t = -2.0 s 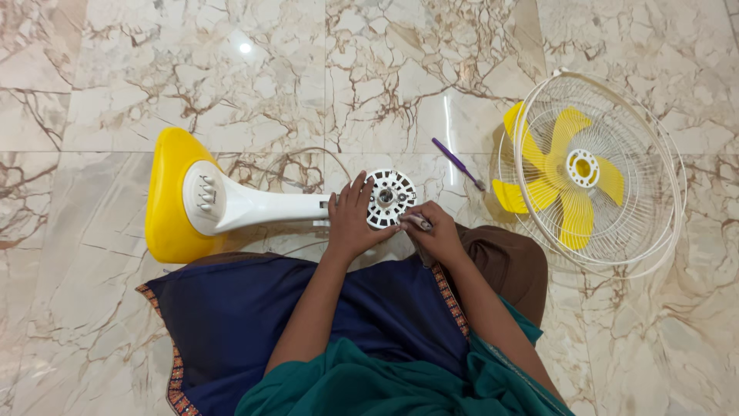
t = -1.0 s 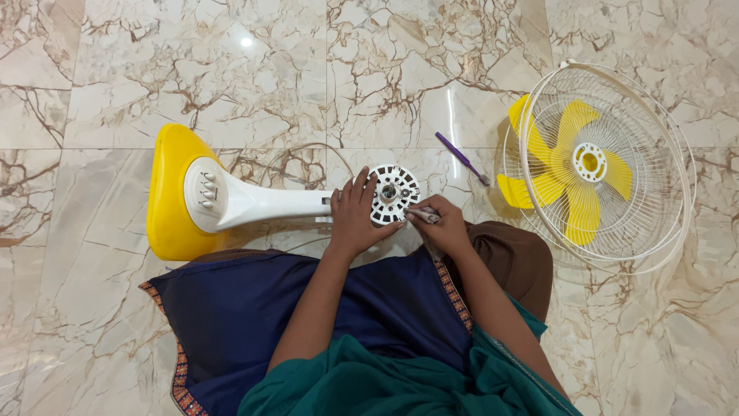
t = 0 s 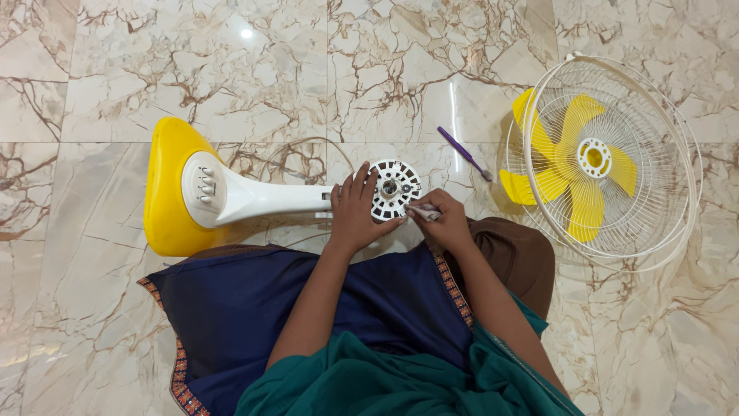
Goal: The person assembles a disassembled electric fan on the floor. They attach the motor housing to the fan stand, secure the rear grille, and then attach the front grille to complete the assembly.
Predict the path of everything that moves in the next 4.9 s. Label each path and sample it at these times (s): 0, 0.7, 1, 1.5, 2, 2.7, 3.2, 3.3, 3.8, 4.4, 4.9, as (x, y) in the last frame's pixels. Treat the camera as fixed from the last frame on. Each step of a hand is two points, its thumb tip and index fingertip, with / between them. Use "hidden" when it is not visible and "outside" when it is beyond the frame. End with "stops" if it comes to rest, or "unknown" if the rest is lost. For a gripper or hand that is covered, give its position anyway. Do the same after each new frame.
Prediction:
small grey patterned cleaning rag: (425, 214) (421, 218) (436, 203) (420, 211) (425, 210) (428, 203) (420, 224) (430, 216) (417, 217) (408, 209) (395, 224)
right hand: (409, 214)/(414, 206) (406, 219)/(408, 210) (420, 199)/(424, 193) (423, 218)/(412, 198) (430, 213)/(419, 190) (434, 208)/(421, 185) (429, 230)/(405, 214) (437, 220)/(415, 198) (424, 226)/(407, 206) (415, 215)/(406, 196) (404, 228)/(389, 214)

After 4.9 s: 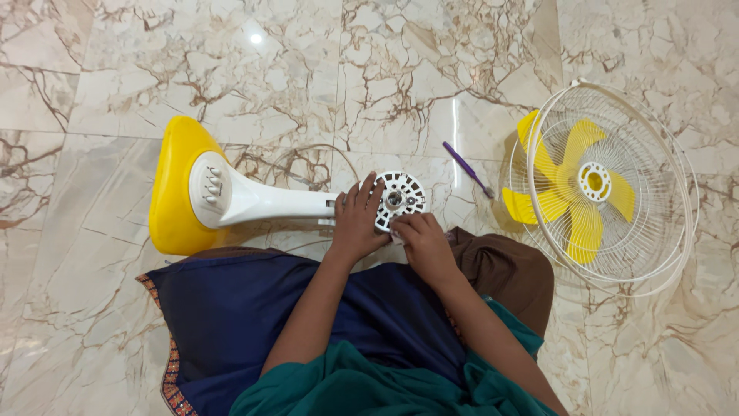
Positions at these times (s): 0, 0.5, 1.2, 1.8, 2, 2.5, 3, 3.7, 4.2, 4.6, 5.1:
small grey patterned cleaning rag: (397, 235) (399, 224) (397, 236) (392, 228) (392, 230) (397, 223) (418, 214) (411, 203) (415, 194) (419, 180) (416, 178)
right hand: (405, 239)/(392, 223) (405, 223)/(397, 210) (407, 238)/(393, 228) (404, 235)/(392, 213) (407, 238)/(391, 224) (408, 227)/(396, 211) (432, 224)/(420, 206) (411, 212)/(410, 194) (418, 201)/(413, 184) (423, 182)/(418, 169) (422, 183)/(415, 168)

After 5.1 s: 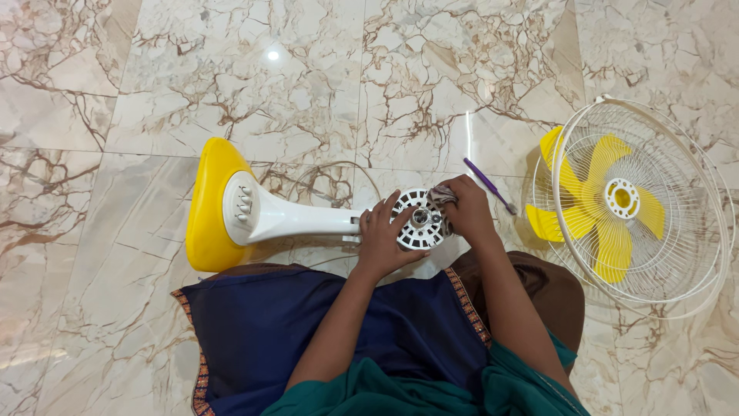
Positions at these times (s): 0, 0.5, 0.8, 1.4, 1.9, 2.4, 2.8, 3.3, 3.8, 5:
small grey patterned cleaning rag: (441, 196) (426, 204) (430, 208) (436, 211) (455, 219) (448, 202) (460, 220) (450, 202) (438, 223) (435, 241)
left hand: (427, 257)/(415, 210) (419, 230)/(414, 212) (418, 230)/(414, 212) (422, 232)/(416, 213) (427, 239)/(418, 213) (430, 263)/(419, 216) (427, 263)/(410, 199) stops
right hand: (447, 201)/(440, 186) (435, 211)/(421, 196) (442, 213)/(427, 199) (444, 217)/(429, 199) (461, 227)/(446, 209) (441, 207)/(438, 196) (462, 232)/(448, 216) (448, 207)/(441, 193) (450, 222)/(431, 213) (448, 244)/(432, 227)

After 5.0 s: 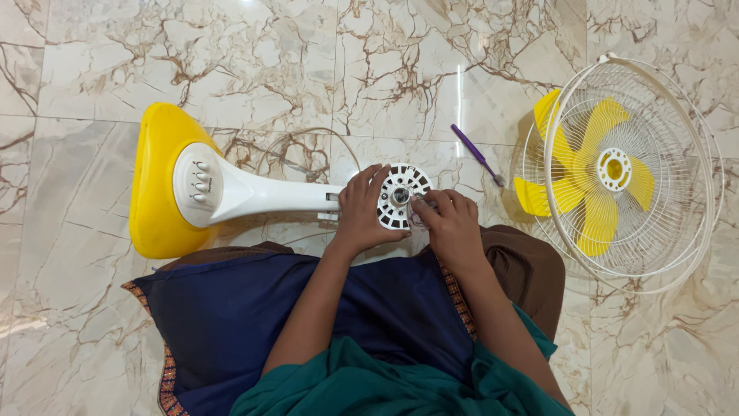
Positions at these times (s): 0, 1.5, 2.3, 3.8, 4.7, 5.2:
small grey patterned cleaning rag: (417, 215) (392, 226) (362, 207) (390, 193) (396, 211) (383, 204)
left hand: (406, 235)/(386, 168) (401, 232)/(389, 219) (366, 192)/(360, 186) (394, 197)/(392, 190) (399, 220)/(397, 204) (390, 207)/(384, 199)
right hand: (431, 219)/(414, 200) (406, 230)/(400, 208) (409, 227)/(408, 209) (406, 207)/(415, 193) (415, 206)/(418, 192) (416, 205)/(418, 191)

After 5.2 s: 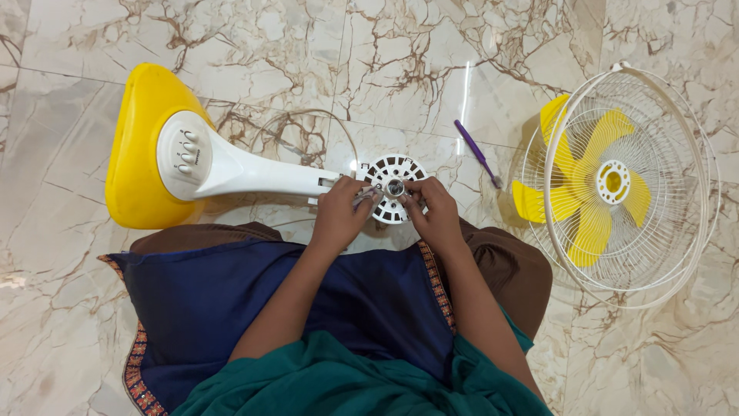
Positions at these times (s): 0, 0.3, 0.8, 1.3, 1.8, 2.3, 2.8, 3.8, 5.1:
small grey patterned cleaning rag: (367, 194) (368, 192) (357, 194) (352, 182) (352, 185) (350, 167) (348, 180) (350, 171) (348, 182)
left hand: (374, 198)/(370, 190) (374, 194)/(369, 185) (368, 183)/(358, 176) (366, 183)/(354, 176) (369, 188)/(360, 180) (366, 165)/(356, 160) (366, 185)/(351, 178) (367, 177)/(352, 170) (365, 190)/(354, 183)

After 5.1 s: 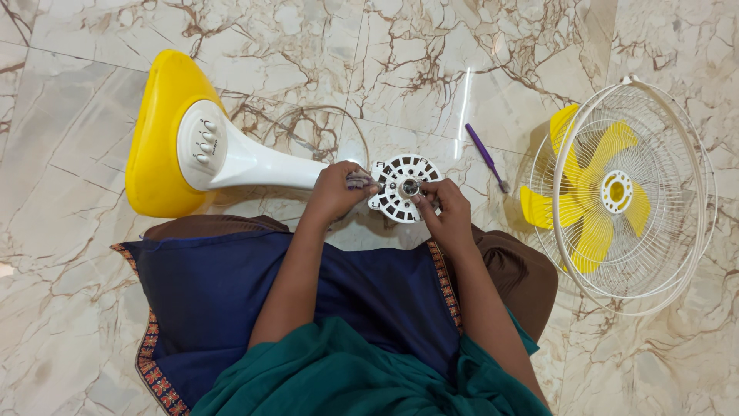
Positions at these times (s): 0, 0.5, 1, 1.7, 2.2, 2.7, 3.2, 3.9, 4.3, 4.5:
small grey patterned cleaning rag: (360, 181) (361, 193) (365, 199) (384, 213) (385, 210) (394, 228) (386, 251) (400, 236) (410, 229) (424, 231)
left hand: (377, 191)/(366, 183) (374, 210)/(365, 191) (380, 210)/(366, 194) (394, 218)/(387, 206) (396, 217)/(388, 204) (409, 212)/(399, 200) (389, 236)/(383, 223) (379, 201)/(369, 193) (373, 196)/(360, 175) (374, 196)/(362, 177)
right hand: (416, 198)/(422, 189) (415, 199)/(422, 189) (417, 198)/(423, 189) (416, 198)/(423, 189) (416, 198)/(422, 189) (424, 208)/(429, 197) (402, 236)/(409, 230) (395, 244)/(399, 225) (411, 237)/(407, 220) (427, 237)/(421, 220)

